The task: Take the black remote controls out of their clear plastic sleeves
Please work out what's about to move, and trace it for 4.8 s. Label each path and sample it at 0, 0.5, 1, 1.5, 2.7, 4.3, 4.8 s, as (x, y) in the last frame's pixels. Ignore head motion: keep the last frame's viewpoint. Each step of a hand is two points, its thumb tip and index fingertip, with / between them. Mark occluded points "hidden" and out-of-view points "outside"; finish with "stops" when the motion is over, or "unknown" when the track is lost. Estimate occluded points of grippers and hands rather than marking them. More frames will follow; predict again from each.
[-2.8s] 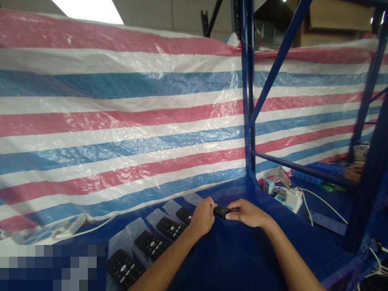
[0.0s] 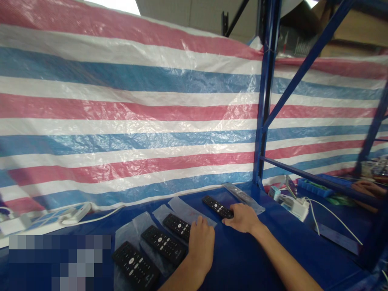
black remote control: (218, 209) (220, 208) (227, 209) (225, 219) (213, 221) (218, 203) (230, 199)
clear plastic sleeve: (189, 213) (188, 211) (180, 205) (180, 205) (190, 208) (215, 201) (226, 196)
left hand: (208, 232)/(210, 235) (208, 227)/(210, 229) (195, 212)/(196, 215) (196, 211)/(198, 216) (205, 217)/(210, 224) unknown
right hand: (224, 219)/(231, 217) (226, 220)/(230, 218) (235, 219)/(242, 221) (233, 230)/(238, 228) (216, 230)/(223, 229) (221, 209)/(227, 208) (232, 200)/(238, 200)

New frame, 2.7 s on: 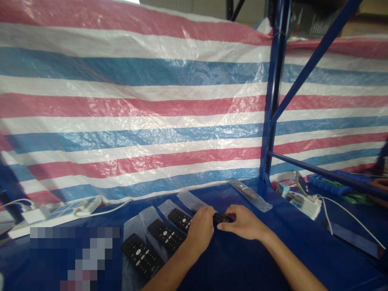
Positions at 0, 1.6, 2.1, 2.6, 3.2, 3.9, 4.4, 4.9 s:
black remote control: (217, 217) (222, 199) (234, 194) (231, 196) stops
black remote control: (181, 220) (181, 220) (181, 220) (174, 226) (179, 224) (201, 207) stops
clear plastic sleeve: (194, 203) (219, 197) (231, 191) (233, 198) stops
clear plastic sleeve: (169, 209) (169, 209) (169, 209) (169, 209) (169, 209) (181, 219) (179, 219) (172, 215)
right hand: (220, 225)/(227, 225) (226, 204)/(232, 204) (237, 196)/(243, 196) (195, 240)/(203, 232) (199, 231)/(204, 227) (214, 212)/(222, 216) (214, 219)/(223, 217) (215, 218)/(223, 220)

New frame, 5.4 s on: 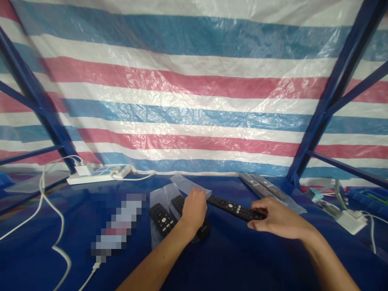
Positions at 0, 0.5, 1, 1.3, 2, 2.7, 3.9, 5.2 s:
black remote control: (235, 209) (236, 210) (230, 212) (228, 208) (225, 205) (220, 207) (213, 203) (250, 191)
black remote control: (179, 205) (179, 205) (179, 205) (179, 205) (179, 205) (179, 205) (179, 205) (184, 217)
clear plastic sleeve: (189, 186) (187, 187) (186, 186) (185, 186) (186, 182) (198, 189) (210, 200) (252, 193)
left hand: (203, 195)/(204, 198) (201, 203)/(205, 202) (201, 202)/(207, 200) (197, 200)/(202, 198) (196, 196)/(201, 194) (210, 207)/(217, 205) (235, 264)/(231, 264) (197, 241)/(201, 242)
right hand: (249, 223)/(260, 225) (250, 224)/(258, 225) (240, 224)/(249, 224) (237, 221)/(246, 222) (231, 217)/(242, 220) (223, 216)/(232, 219) (215, 212)/(223, 210) (196, 226)/(205, 225)

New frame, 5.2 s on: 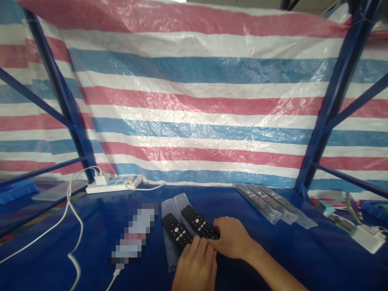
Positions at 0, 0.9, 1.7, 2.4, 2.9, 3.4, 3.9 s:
black remote control: (200, 224) (220, 213) stops
clear plastic sleeve: (183, 203) (196, 210) (199, 206) (202, 208) (200, 212) (201, 209) (203, 211)
left hand: (210, 251)/(213, 253) (203, 238)/(209, 237) (203, 238)/(211, 236) (204, 231)/(209, 238) (199, 242)/(210, 241) (199, 241)/(208, 239) (199, 241)/(207, 234)
right hand: (207, 236)/(216, 236) (224, 228)/(232, 224) (216, 233)/(216, 238) (214, 225)/(217, 242) (217, 231)/(217, 233) (217, 235)/(215, 239) (220, 231)/(217, 235)

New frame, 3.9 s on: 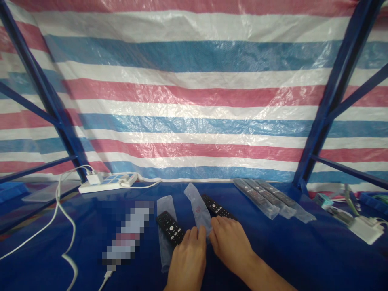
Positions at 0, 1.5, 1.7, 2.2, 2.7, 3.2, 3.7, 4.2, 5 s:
black remote control: (218, 210) (219, 211) (225, 207) (233, 222) (226, 221) (219, 221) (218, 216) (216, 216) (210, 219)
clear plastic sleeve: (198, 208) (194, 204) (191, 199) (186, 191) (182, 194) (180, 194) (177, 194) (169, 196) (186, 202)
left hand: (194, 239)/(203, 231) (194, 224)/(200, 224) (191, 214)/(196, 214) (198, 202)/(199, 211) (194, 207)/(196, 215) (195, 206)/(197, 211) (193, 205)/(196, 210) (190, 202)/(193, 207) (206, 211)/(211, 219)
right hand: (215, 228)/(213, 232) (226, 225)/(233, 224) (234, 219)/(241, 222) (248, 236)/(259, 237) (239, 234)/(250, 237) (229, 233)/(236, 234) (227, 226)/(234, 229) (229, 227)/(228, 222) (218, 231)/(221, 232)

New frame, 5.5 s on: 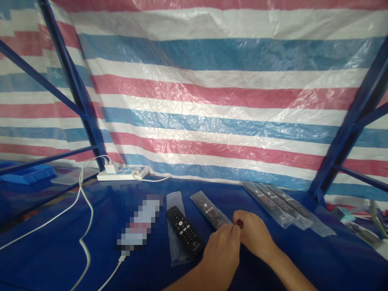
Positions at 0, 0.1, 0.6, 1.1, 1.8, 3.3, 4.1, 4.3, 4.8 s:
black remote control: (215, 216) (215, 216) (213, 214) (251, 198) (258, 203) stops
black remote control: (185, 231) (185, 231) (185, 231) (185, 231) (183, 232) (218, 223) (222, 224) (227, 235) (228, 243)
clear plastic sleeve: (210, 210) (210, 210) (209, 210) (248, 196) (260, 206) stops
clear plastic sleeve: (175, 203) (175, 203) (175, 203) (175, 203) (175, 205) (189, 211) (188, 204) (185, 200) (190, 203)
left hand: (232, 237)/(239, 238) (233, 242)/(239, 241) (244, 285)/(240, 284) (189, 259)/(197, 253) (173, 258)/(181, 251) (180, 238)/(188, 239) (184, 225)/(184, 232) (185, 218)/(185, 225) (187, 223)/(191, 227)
right hand: (242, 228)/(237, 230) (243, 231)/(237, 229) (214, 226)/(223, 225) (253, 203)/(260, 207) (186, 251)/(200, 243) (231, 237)/(235, 238) (234, 237)/(243, 241) (243, 247)/(255, 249) (246, 254)/(257, 255)

